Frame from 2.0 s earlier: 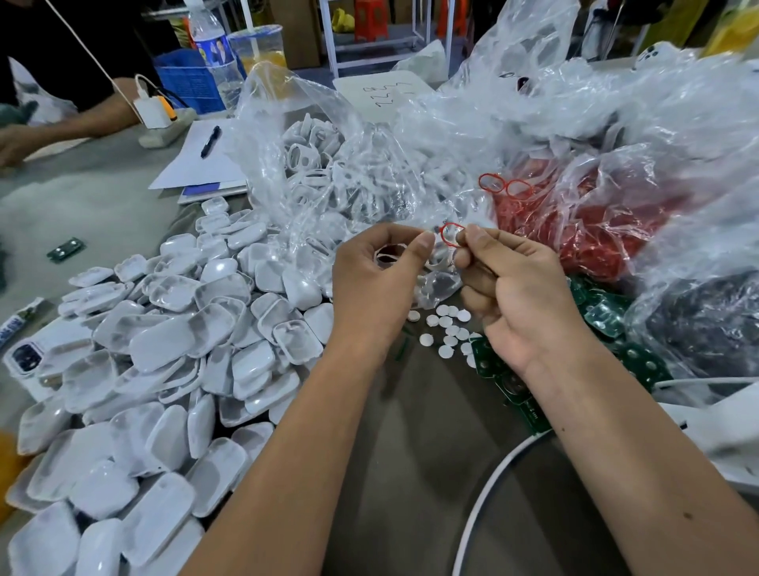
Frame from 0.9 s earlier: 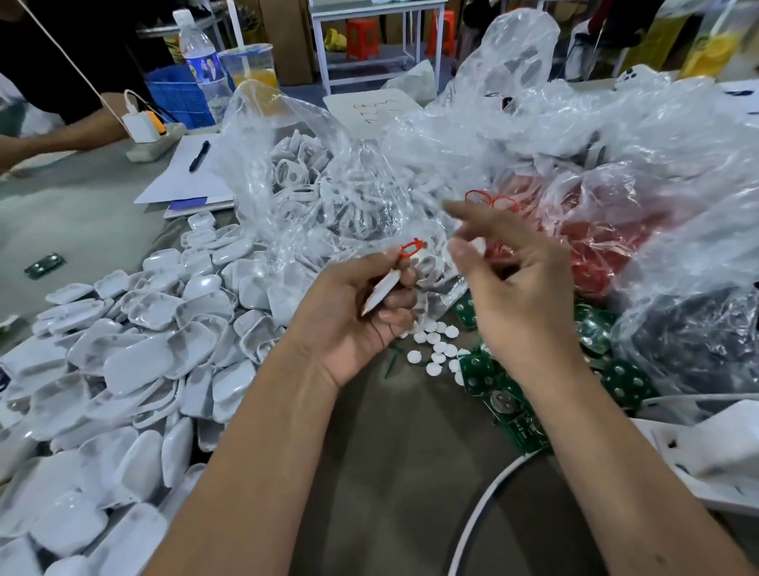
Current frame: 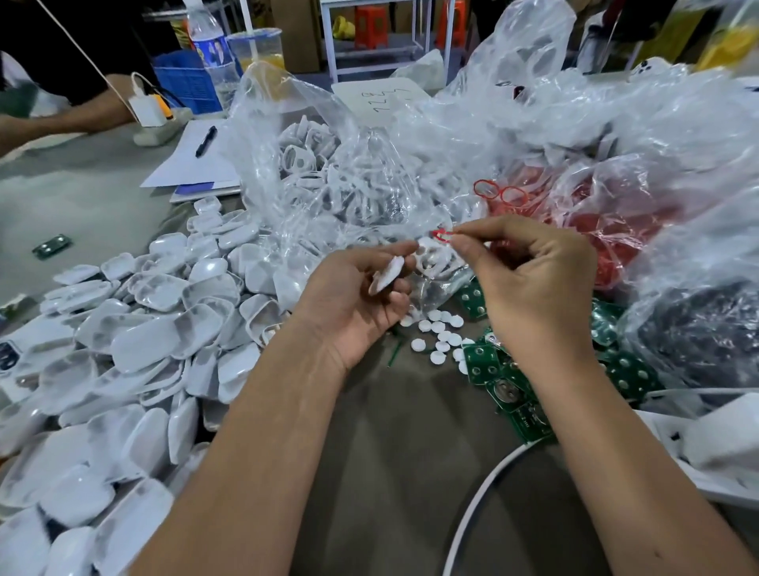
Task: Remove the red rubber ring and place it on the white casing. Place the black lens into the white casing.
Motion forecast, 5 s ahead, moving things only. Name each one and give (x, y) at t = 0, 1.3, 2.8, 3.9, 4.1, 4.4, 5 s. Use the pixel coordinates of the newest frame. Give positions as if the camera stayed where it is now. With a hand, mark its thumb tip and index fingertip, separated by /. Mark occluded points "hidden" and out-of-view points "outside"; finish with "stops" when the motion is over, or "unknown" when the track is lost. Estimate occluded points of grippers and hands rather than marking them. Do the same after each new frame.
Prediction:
red rubber ring: (440, 235) (431, 256) (426, 263) (381, 254) (380, 252) (393, 258) (391, 257)
white plastic casing: (387, 276) (430, 257) (433, 274) (387, 269) (386, 266) (398, 271) (397, 258)
black lens: hidden hidden hidden (452, 271) (437, 261) (447, 260) (441, 268)
left hand: (399, 270)/(421, 256) (436, 260)/(446, 246) (439, 281)/(440, 250) (400, 253)/(402, 248) (398, 254)/(411, 245) (432, 252)/(423, 253) (435, 271)/(422, 246)
right hand: (454, 239)/(458, 230) (445, 256)/(448, 259) (440, 258)/(445, 255) (432, 280)/(442, 235) (418, 274)/(446, 251) (442, 266)/(450, 256) (452, 258)/(451, 218)

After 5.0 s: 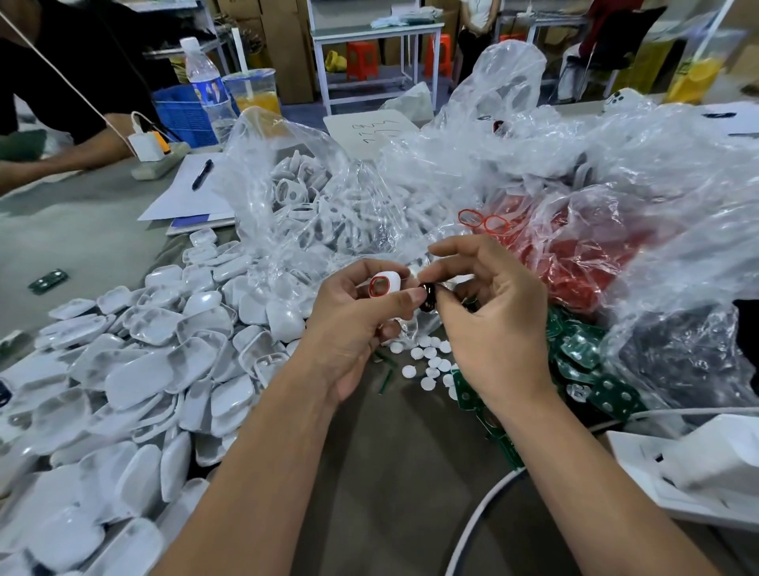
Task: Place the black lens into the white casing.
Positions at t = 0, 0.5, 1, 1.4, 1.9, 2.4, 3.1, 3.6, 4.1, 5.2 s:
red rubber ring: (379, 286) (384, 283) (385, 284) (375, 283) (412, 285) (425, 287) (426, 274) (449, 247) hidden hidden
white plastic casing: (385, 287) (389, 285) (392, 285) (381, 284) (412, 289) (422, 292) (422, 285) (447, 255) (411, 268) (330, 234)
black lens: (428, 297) (427, 291) (428, 296) (419, 278) (413, 283) (425, 287) (426, 274) (449, 247) hidden hidden
left hand: (422, 299)/(409, 275) (424, 293)/(414, 272) (423, 294)/(420, 272) (413, 288)/(408, 269) (426, 300)/(429, 252) (420, 301)/(429, 261) (413, 274)/(423, 265) (417, 252)/(431, 280) (402, 263)/(412, 267) (314, 233)/(331, 222)
right hand: (438, 287)/(435, 250) (432, 285)/(431, 276) (432, 293)/(438, 289) (423, 287)/(424, 278) (437, 282)/(428, 273) (422, 290)/(438, 271) (442, 274)/(442, 255) (465, 251)/(481, 228) (424, 279)/(421, 251) (420, 279)/(407, 275)

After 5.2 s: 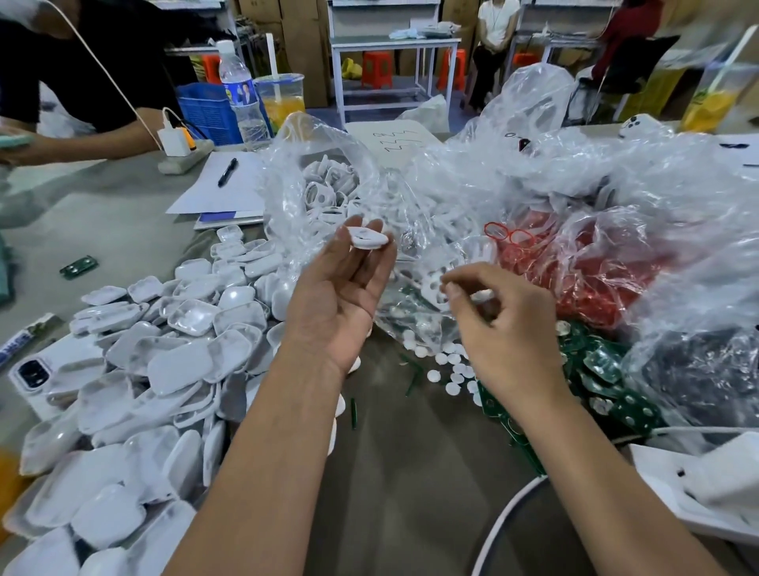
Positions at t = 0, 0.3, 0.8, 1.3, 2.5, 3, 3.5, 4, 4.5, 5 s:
white plastic casing: (366, 238) (378, 239) (402, 245) (413, 251) (422, 252) (426, 255) (427, 255) (418, 254) (419, 261) (427, 265)
black lens: hidden (381, 241) (408, 248) (420, 256) (430, 257) (434, 259) (435, 259) (427, 257) (427, 266) (434, 268)
left hand: (353, 236)/(367, 226) (364, 237)/(378, 224) (391, 238)/(406, 225) (411, 254)/(417, 232) (423, 254)/(424, 227) (427, 260)/(425, 230) (429, 262)/(425, 231) (421, 261)/(417, 233) (422, 268)/(417, 239) (433, 283)/(425, 243)
right hand: (452, 286)/(440, 281) (439, 274)/(429, 273) (514, 209)/(514, 196) (491, 222)/(493, 229) (533, 214)/(527, 180) (537, 181)/(543, 166) (547, 147)/(537, 140) (471, 248)/(473, 247) (473, 256)/(481, 271) (481, 253)/(477, 251)

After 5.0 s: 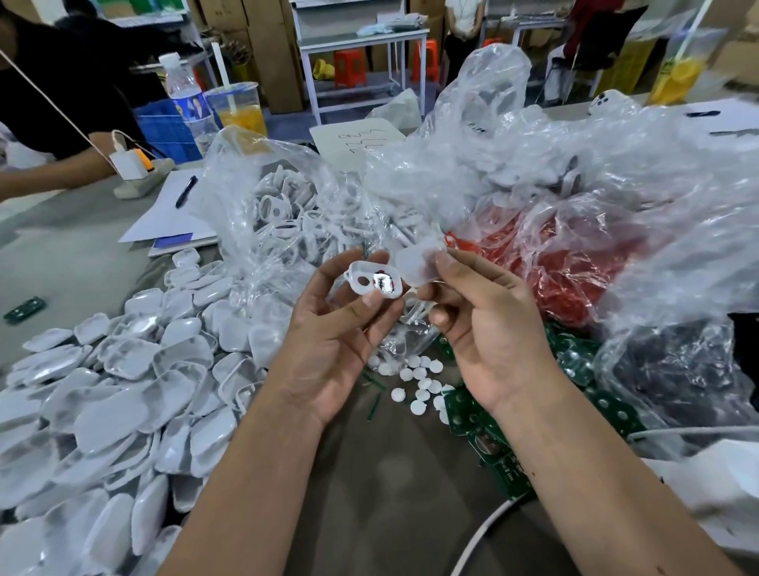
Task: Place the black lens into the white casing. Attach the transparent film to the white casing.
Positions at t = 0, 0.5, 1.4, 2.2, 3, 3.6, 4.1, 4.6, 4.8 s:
white plastic casing: (375, 280) (381, 274) (358, 269) (402, 301) (400, 302) (420, 297) (418, 291) (373, 269) (359, 266)
black lens: (383, 283) (386, 282) (366, 274) (412, 307) (421, 306) (429, 304) (424, 301) (376, 276) (364, 272)
transparent film cover: (417, 262) (452, 253) hidden hidden hidden hidden hidden (476, 275) (468, 282)
small white button disc: hidden hidden (434, 369) (408, 295) (408, 291) (408, 289) (410, 280) (367, 262) (352, 260)
left hand: (383, 298)/(371, 256) (373, 276)/(391, 250) (357, 276)/(361, 250) (413, 331)/(399, 279) (420, 335)/(415, 280) (417, 314)/(426, 262) (405, 297)/(431, 263) (359, 275)/(383, 253) (348, 271)/(369, 250)
right hand: (429, 263)/(424, 262) (443, 254)/(446, 241) (420, 368)/(426, 358) (405, 294)/(412, 289) (395, 293)/(412, 292) (423, 265)/(437, 271) (449, 239)/(447, 260) (459, 298)/(441, 259) (448, 301)/(445, 244)

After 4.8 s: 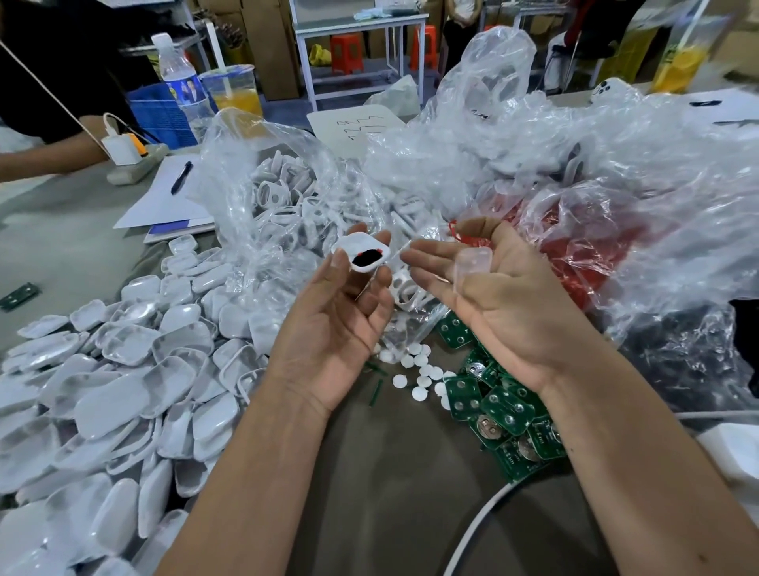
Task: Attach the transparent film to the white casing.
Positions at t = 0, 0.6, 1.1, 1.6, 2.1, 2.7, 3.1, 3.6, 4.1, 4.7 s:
white plastic casing: (362, 252) (379, 255) (408, 279) (414, 282) (411, 284) (411, 287) (413, 291) (412, 281) (410, 280) (391, 270)
black lens: (366, 258) (389, 260) (418, 280) (423, 283) hidden hidden hidden (423, 281) (421, 279) (401, 270)
transparent film cover: (472, 268) (471, 257) (431, 244) (416, 281) (413, 284) (412, 287) (414, 291) (414, 281) (411, 280) (392, 270)
small white button disc: (355, 246) (368, 252) (397, 276) hidden hidden hidden hidden hidden hidden hidden
left hand: (351, 256)/(371, 236) (386, 276)/(378, 229) (424, 301)/(404, 256) (432, 314)/(404, 270) (429, 313)/(405, 267) (429, 314)/(412, 271) (427, 319)/(410, 275) (416, 314)/(408, 263) (416, 314)/(406, 261) (401, 293)/(386, 257)
right hand: (451, 287)/(449, 230) (448, 260)/(452, 247) (440, 252)/(448, 245) (427, 268)/(435, 269) (417, 276)/(435, 275) (420, 286)/(422, 285) (429, 278)/(420, 283) (439, 255)/(437, 256) (423, 278)/(429, 261) (436, 310)/(459, 313)

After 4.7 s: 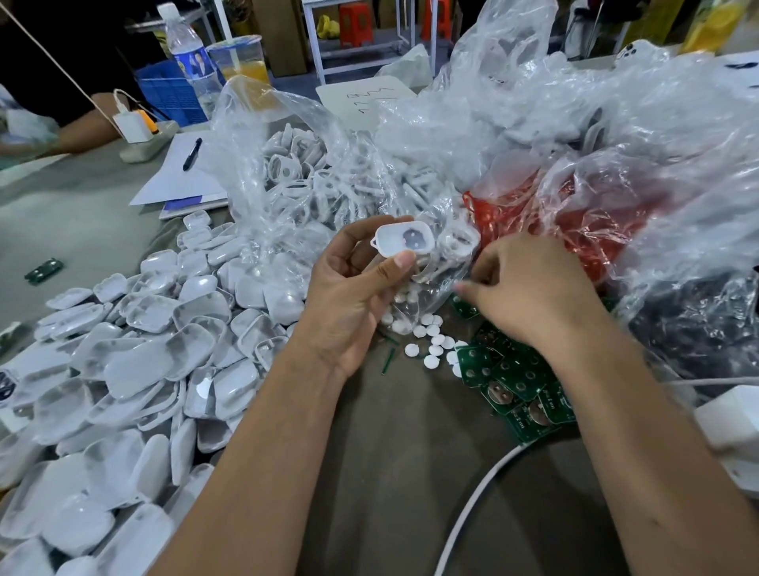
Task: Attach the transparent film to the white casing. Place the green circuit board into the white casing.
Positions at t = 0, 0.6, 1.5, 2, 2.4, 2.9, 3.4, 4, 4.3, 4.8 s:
white plastic casing: (403, 239) (387, 236) (399, 239) (415, 244) (408, 251) (412, 256) (420, 258) (420, 256) (420, 258) (418, 265)
transparent film cover: (404, 239) (388, 236) (400, 239) (416, 244) (410, 251) (407, 257) hidden hidden hidden hidden
green circuit board: hidden (463, 230) (451, 213) (469, 215) (452, 238) (433, 247) (428, 253) (428, 254) (426, 258) (426, 265)
left hand: (413, 262)/(398, 226) (398, 253)/(381, 224) (409, 260)/(394, 224) (431, 271)/(410, 232) (426, 274)/(408, 242) (444, 277)/(411, 242) (445, 284)/(421, 244) (447, 279)/(421, 243) (445, 283)/(422, 245) (443, 288)/(422, 245)
right hand: (447, 281)/(472, 284) (447, 235)/(471, 240) (434, 229)/(452, 192) (462, 214)/(469, 197) (444, 231)/(447, 217) (441, 235)/(444, 222) (437, 237)/(443, 228) (421, 249)/(440, 236) (423, 253)/(431, 240) (427, 271)/(428, 253)

